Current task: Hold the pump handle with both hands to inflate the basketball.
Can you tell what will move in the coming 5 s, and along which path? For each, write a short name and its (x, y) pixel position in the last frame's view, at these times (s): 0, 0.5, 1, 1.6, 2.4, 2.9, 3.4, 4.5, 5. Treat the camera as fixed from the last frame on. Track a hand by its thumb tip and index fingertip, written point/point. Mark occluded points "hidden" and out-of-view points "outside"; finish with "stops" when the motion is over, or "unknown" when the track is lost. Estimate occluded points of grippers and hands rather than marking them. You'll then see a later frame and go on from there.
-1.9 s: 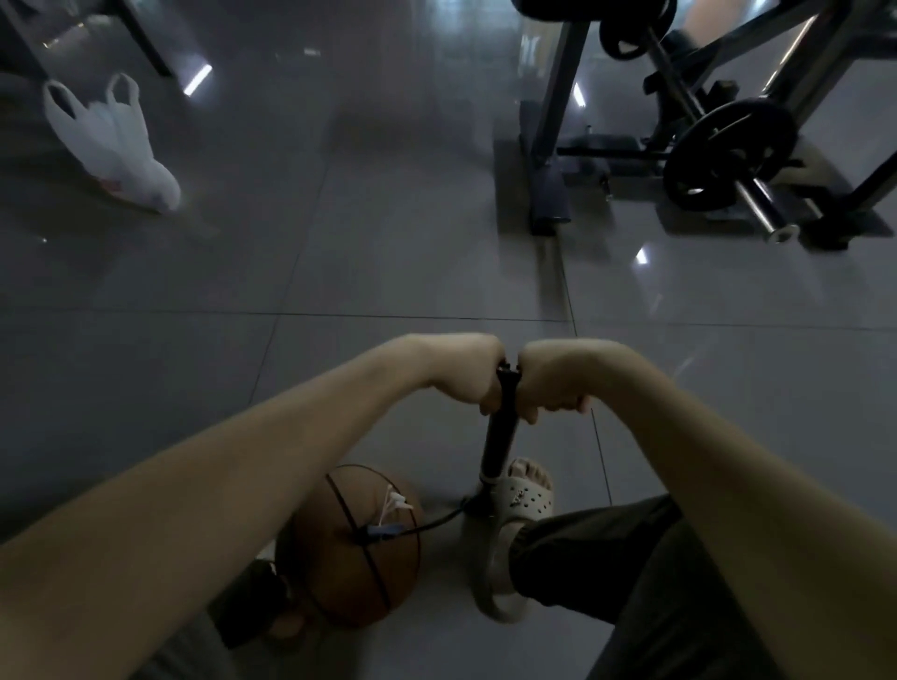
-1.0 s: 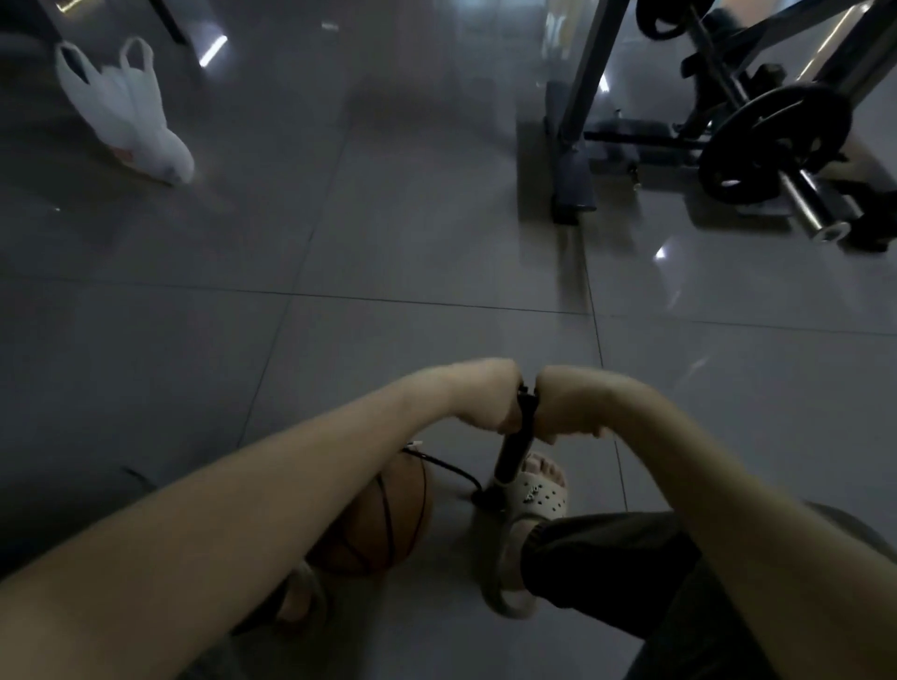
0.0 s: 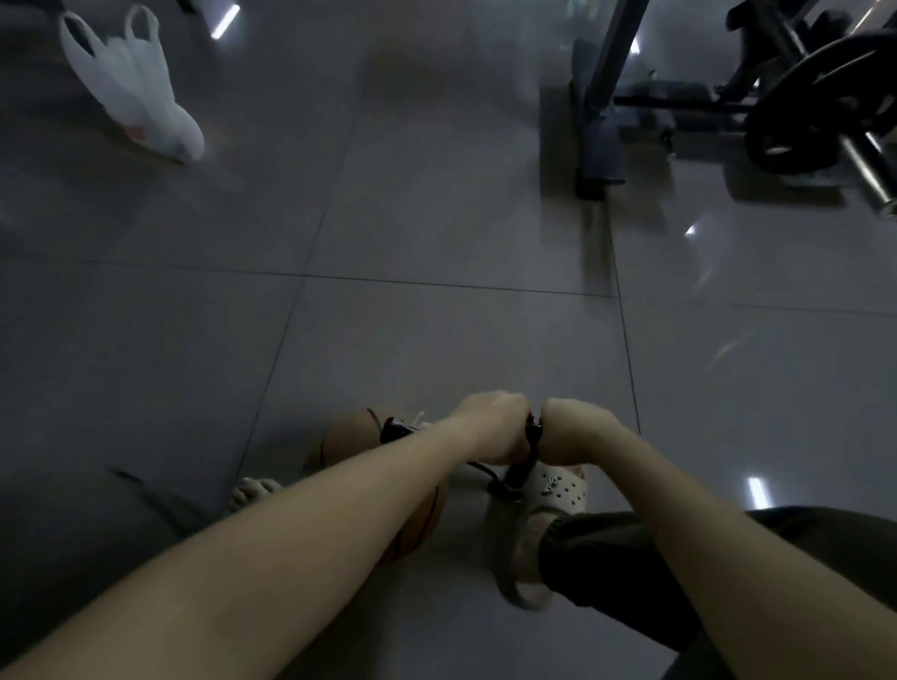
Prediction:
black hand pump with hose: (527, 451) (545, 403) (539, 456) (539, 458) (535, 461) (547, 421) (530, 461) (545, 420) (536, 466)
left hand: (522, 445)/(514, 440) (533, 365)/(528, 368) (527, 465)/(522, 454) (528, 461)/(522, 452) (524, 460)/(519, 448) (542, 393)/(525, 395) (523, 466)/(518, 453) (536, 389)/(530, 393) (527, 474)/(521, 461)
right hand: (535, 450)/(548, 450) (566, 380)/(577, 378) (545, 466)/(552, 466) (547, 463)/(556, 465) (547, 461)/(554, 463) (581, 409)/(586, 404) (538, 469)/(548, 463) (574, 400)/(583, 400) (541, 475)/(552, 474)

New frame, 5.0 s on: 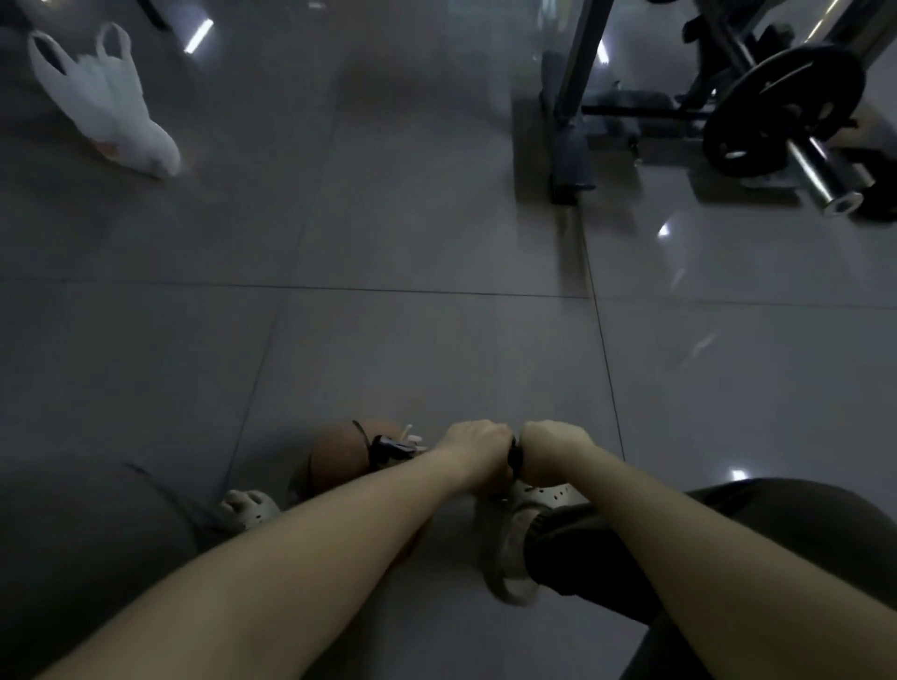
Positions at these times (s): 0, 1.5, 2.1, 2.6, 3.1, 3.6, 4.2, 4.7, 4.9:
black hand pump with hose: (514, 461) (513, 460) (518, 430) (511, 454) (514, 455) (525, 415) (509, 459) (516, 447) (512, 457)
left hand: (505, 469)/(500, 457) (505, 469)/(499, 458) (512, 416)/(507, 415) (506, 454)/(497, 453) (509, 459)/(500, 448) (518, 389)/(514, 386) (500, 461)/(493, 456) (504, 446)/(500, 439) (504, 462)/(499, 450)
right hand: (519, 470)/(529, 468) (519, 465)/(530, 460) (541, 424)/(549, 423) (531, 465)/(542, 458) (523, 461)/(530, 460) (556, 405)/(556, 395) (524, 469)/(532, 463) (524, 450)/(534, 454) (523, 462)/(529, 463)

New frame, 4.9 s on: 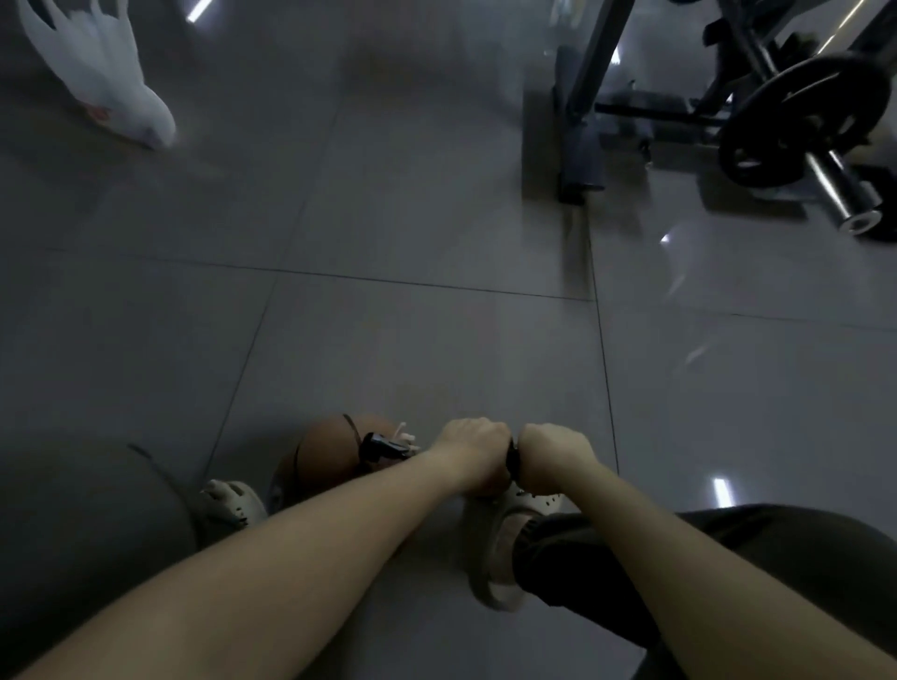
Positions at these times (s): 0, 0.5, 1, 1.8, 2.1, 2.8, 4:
black hand pump with hose: (512, 463) (522, 448) (511, 462) (509, 460) (535, 427) (517, 462) (511, 446)
left hand: (503, 467)/(498, 454) (528, 433)/(512, 431) (507, 461)/(495, 456) (505, 455)/(492, 445) (526, 392)/(519, 396) (509, 455)/(495, 451) (506, 432)/(494, 431)
right hand: (522, 469)/(529, 471) (551, 444)/(558, 444) (528, 478)/(543, 472) (519, 469)/(526, 462) (564, 406)/(572, 403) (530, 477)/(540, 467) (528, 441)/(536, 440)

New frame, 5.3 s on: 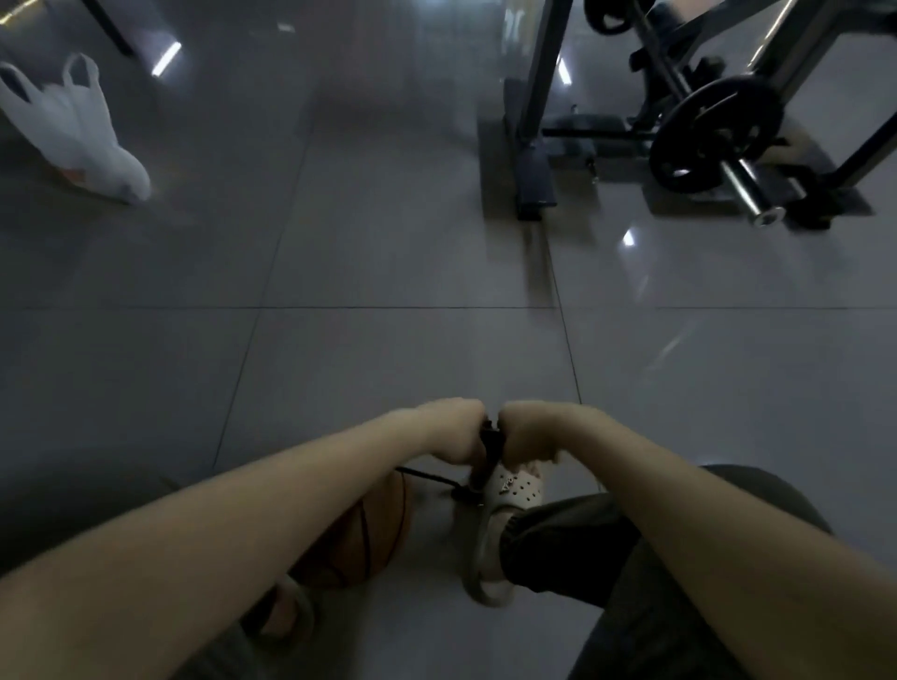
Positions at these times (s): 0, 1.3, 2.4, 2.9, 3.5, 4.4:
orange basketball: (353, 529) (353, 529) (353, 529) (353, 529) (353, 529) (330, 520)
black hand pump with hose: (486, 454) (486, 443) (484, 467) (484, 435) (486, 420) (479, 463)
left hand: (481, 463)/(473, 456) (481, 435)/(467, 435) (478, 473)/(470, 468) (482, 415)/(470, 415) (474, 400)/(465, 404) (361, 457)/(337, 426)
right hand: (509, 463)/(516, 461) (499, 439)/(508, 435) (496, 473)/(506, 471) (507, 426)/(510, 426) (511, 409)/(517, 409) (491, 485)/(502, 448)

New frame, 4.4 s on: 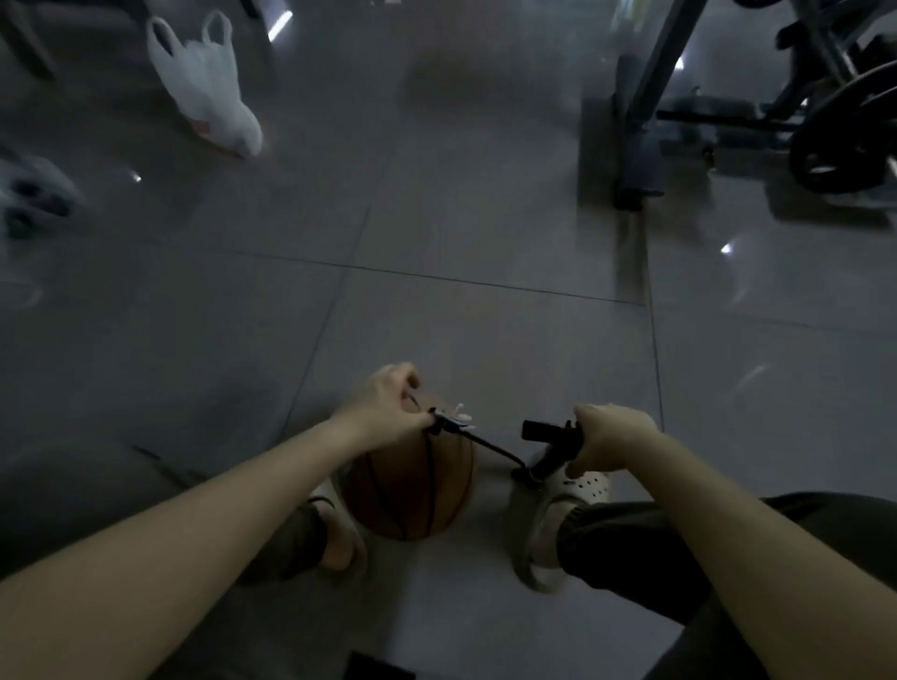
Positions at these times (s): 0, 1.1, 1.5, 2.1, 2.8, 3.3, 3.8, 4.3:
orange basketball: (406, 474) (426, 461) (416, 461) (418, 452) (432, 455) stops
black hand pump with hose: (555, 449) (553, 445) (573, 421) (555, 445) (557, 450) (572, 412) (546, 450) (577, 414)
left hand: (439, 420)/(417, 387) (441, 456)/(381, 403) (450, 444)/(413, 396) (434, 456)/(417, 392) (548, 438)/(541, 432) (587, 423)/(560, 399) (542, 439)/(538, 436) (573, 394)/(566, 387)
right hand: (566, 472)/(581, 437) (545, 449)/(563, 438) (562, 408)/(579, 401) (548, 442)/(559, 444) (553, 460)/(556, 448) (585, 416)/(594, 403) (549, 458)/(555, 444) (597, 403)/(602, 394)

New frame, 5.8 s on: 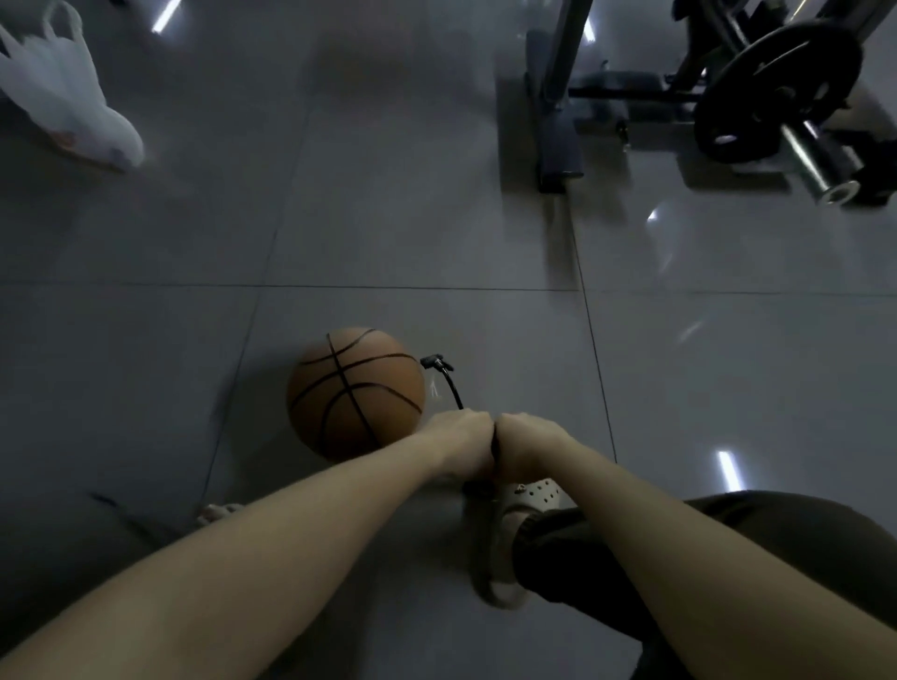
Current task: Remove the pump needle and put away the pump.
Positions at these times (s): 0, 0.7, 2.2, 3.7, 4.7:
orange basketball: (356, 394) (364, 362) (340, 403) (339, 400) (309, 420)
black hand pump with hose: (495, 453) (512, 473) (505, 480) (511, 484) (497, 463)
left hand: (488, 456)/(483, 449) (394, 392)/(370, 314) (402, 398)/(385, 352) (405, 391)/(388, 354) (424, 390)/(427, 363)
right hand: (491, 477)/(497, 460) (477, 371)/(490, 377) (406, 373)/(405, 374) (431, 359)/(424, 372) (428, 386)/(435, 375)

